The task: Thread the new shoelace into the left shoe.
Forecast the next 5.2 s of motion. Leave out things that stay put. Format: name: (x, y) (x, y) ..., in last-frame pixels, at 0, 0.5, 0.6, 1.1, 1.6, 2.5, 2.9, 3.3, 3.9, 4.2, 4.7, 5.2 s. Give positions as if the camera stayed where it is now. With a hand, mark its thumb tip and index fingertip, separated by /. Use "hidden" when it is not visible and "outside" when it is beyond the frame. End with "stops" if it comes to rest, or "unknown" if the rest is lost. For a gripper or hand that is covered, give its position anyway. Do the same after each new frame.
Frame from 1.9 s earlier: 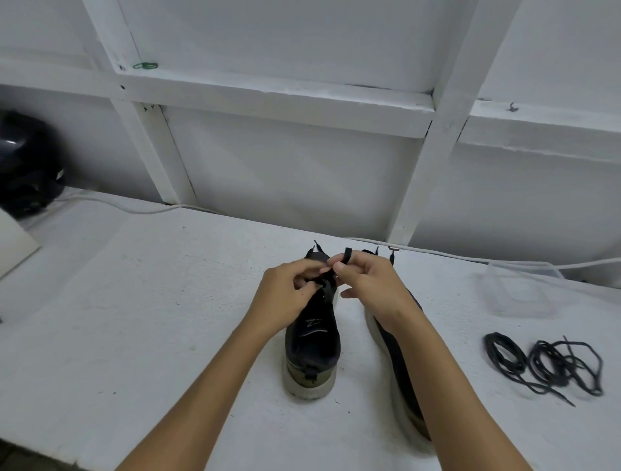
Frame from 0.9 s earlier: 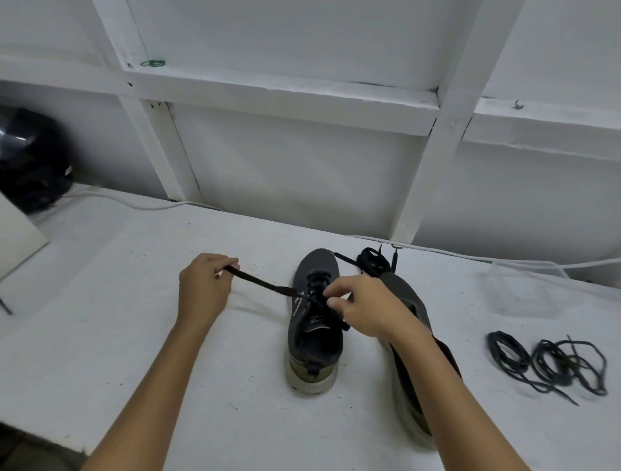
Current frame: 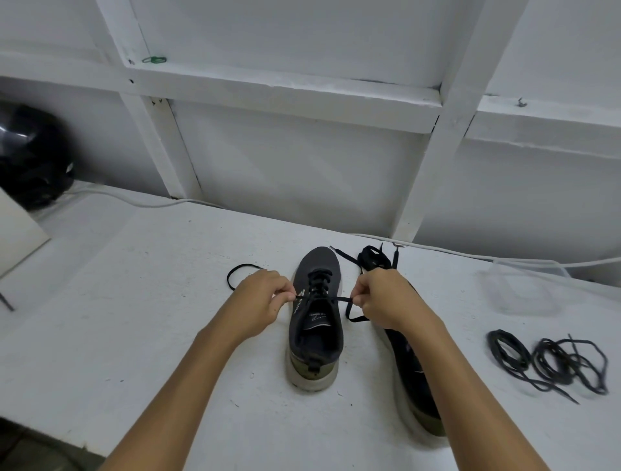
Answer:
flat black shoelace: (318, 293) (318, 289) (319, 287) (322, 280) (328, 284) (326, 283) (324, 283) (324, 283) (317, 293) stops
left hand: (289, 293)/(291, 299) (256, 296)/(268, 290) (255, 288)/(263, 279) (315, 274)/(300, 249) (319, 283)/(331, 276) (322, 283)/(316, 280) (318, 288)/(319, 277) (317, 279)/(326, 272) (280, 289)/(286, 292) (274, 285)/(278, 288) (274, 280)/(280, 276) (266, 287)/(274, 280)
right hand: (361, 297)/(353, 302) (391, 294)/(362, 284) (382, 286)/(360, 269) (334, 276)/(347, 254) (337, 280)/(347, 269) (332, 281)/(325, 278) (329, 284)/(322, 277) (331, 289)/(326, 280) (353, 295)/(352, 311) (358, 294)/(350, 300) (360, 278)/(354, 287) (369, 280)/(360, 295)

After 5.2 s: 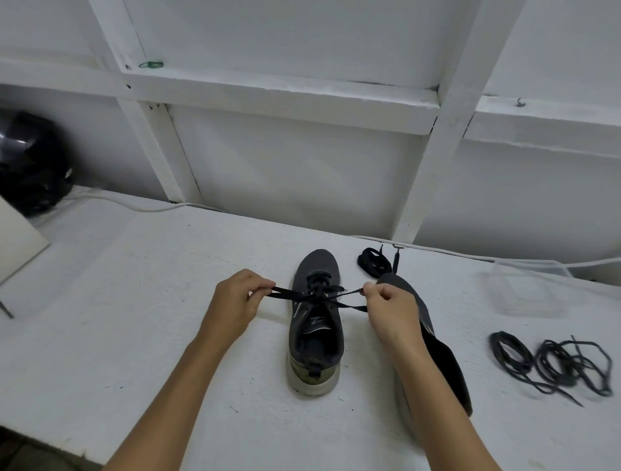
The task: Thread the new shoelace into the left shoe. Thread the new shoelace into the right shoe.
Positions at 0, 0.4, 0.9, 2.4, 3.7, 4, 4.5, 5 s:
dark grey sneaker (left-foot): (315, 322) (315, 322) (315, 322) (315, 322) (280, 315) (285, 315) (275, 311) (275, 311)
dark grey sneaker (right-foot): (422, 358) (422, 358) (422, 358) (422, 358) (422, 358) (422, 358) (422, 362) (391, 357)
flat black shoelace: (317, 295) (318, 295) (317, 298) (318, 300) (284, 287) (298, 299) (278, 284) (278, 284)
left hand: (266, 292)/(273, 284) (282, 300)/(292, 293) (271, 286)/(281, 296) (272, 272)/(269, 287) (267, 306)/(272, 299) (296, 290)/(303, 291) (424, 345)/(408, 321) (377, 329)/(383, 315)
right hand: (369, 283)/(359, 298) (335, 292)/(329, 294) (335, 323)/(338, 324) (370, 288)/(357, 292) (295, 307)/(291, 301) (342, 300)/(336, 296) (449, 337)/(445, 319) (416, 346)/(403, 334)

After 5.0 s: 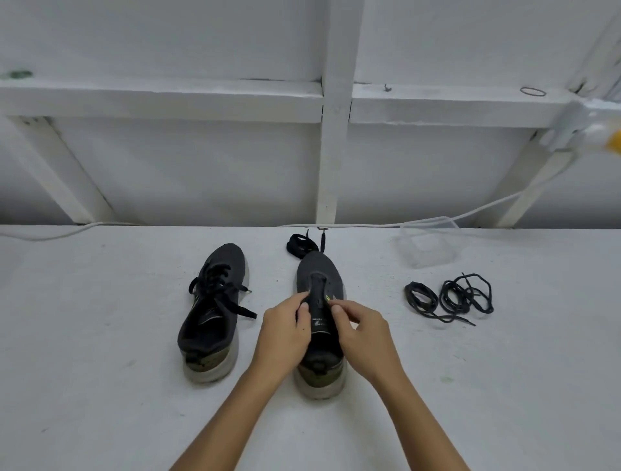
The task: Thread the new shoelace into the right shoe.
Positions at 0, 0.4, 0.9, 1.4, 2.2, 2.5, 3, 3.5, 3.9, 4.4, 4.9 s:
flat black shoelace: (303, 246) (303, 246) (308, 245) (314, 226) (310, 231) (314, 235) (307, 235) (304, 233) (303, 238) (311, 236) (309, 241)
left hand: (302, 302)/(308, 289) (293, 265)/(298, 272) (301, 251)/(306, 243) (318, 232)/(319, 233) (303, 223)/(303, 242) (306, 227)/(300, 247) (302, 228)/(298, 249) (301, 231)/(297, 251) stops
right hand: (337, 308)/(325, 300) (338, 280)/(328, 282) (328, 251)/(317, 250) (330, 216)/(327, 217) (329, 233)/(321, 232) (326, 236)/(324, 248) (312, 241)/(309, 248) (310, 239)/(304, 246) (300, 248)/(291, 241) stops

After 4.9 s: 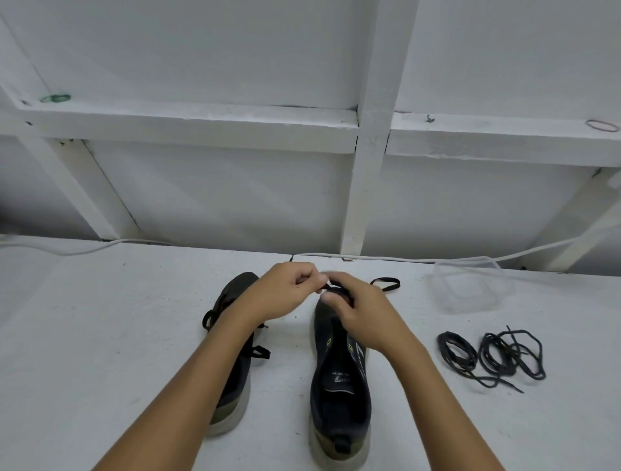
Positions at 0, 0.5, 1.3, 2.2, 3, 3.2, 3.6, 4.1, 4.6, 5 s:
flat black shoelace: (335, 285) (344, 286) (355, 289) (361, 291) (361, 293) (361, 293) (362, 293) (365, 294) (372, 298) (372, 298)
left hand: (324, 275)/(317, 295) (319, 283)/(312, 303) (302, 285)/(298, 308) (319, 319)/(319, 315) (321, 319)/(325, 321) (320, 323)/(323, 320) (319, 324)/(327, 323) (331, 329)/(318, 296) (335, 318)/(343, 320) (339, 325)/(344, 325)
right hand: (324, 294)/(317, 288) (323, 298)/(315, 293) (379, 282)/(371, 295) (336, 323)/(334, 321) (330, 326)/(326, 321) (332, 327)/(326, 323) (331, 327)/(325, 329) (358, 312)/(352, 325) (380, 337)/(378, 315) (375, 348)/(381, 335)

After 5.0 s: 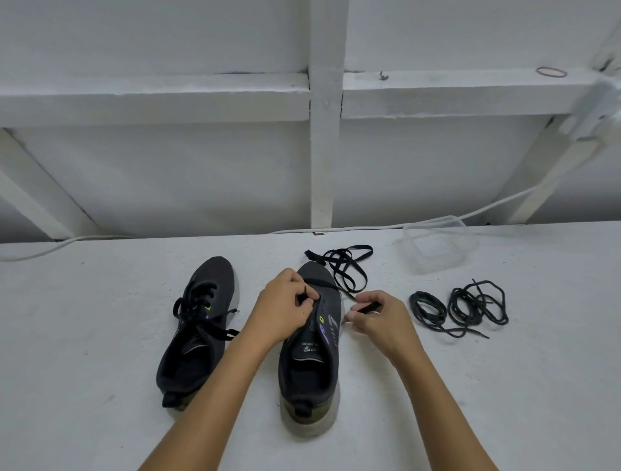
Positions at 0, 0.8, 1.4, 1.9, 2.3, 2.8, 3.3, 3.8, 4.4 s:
left hand: (311, 297)/(317, 296) (319, 302)/(320, 297) (316, 300)/(318, 298) (319, 300)/(316, 298) (314, 299)/(314, 302) (310, 301)/(311, 304) (314, 302)/(314, 303) (314, 301)/(314, 302) (288, 280)/(294, 283)
right hand: (349, 315)/(354, 302) (337, 301)/(334, 299) (331, 302)/(325, 292) (327, 301)/(343, 273) (318, 310)/(336, 281) (312, 319)/(314, 302) (320, 313)/(314, 309) (328, 310)/(319, 320) (332, 313)/(331, 317)

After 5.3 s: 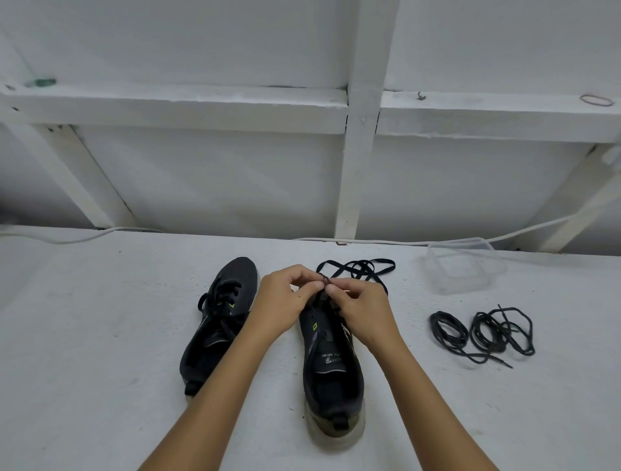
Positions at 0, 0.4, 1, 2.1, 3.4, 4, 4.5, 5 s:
flat black shoelace: (352, 273) (351, 272) (341, 273) (329, 282) (355, 300) (355, 317) (343, 300) (360, 317)
left hand: (319, 282)/(325, 281) (318, 286)/(314, 279) (334, 309)/(327, 284) (326, 309)/(320, 287) (327, 310)/(313, 283) (334, 304)/(330, 275) (330, 315)/(318, 279) (327, 314)/(312, 280)
right hand: (329, 286)/(322, 280) (325, 284)/(318, 289) (341, 260)/(333, 270) (332, 264)/(333, 290) (348, 298)/(361, 307) (347, 307)/(360, 326) (331, 275)/(339, 298) (353, 298)/(381, 343)

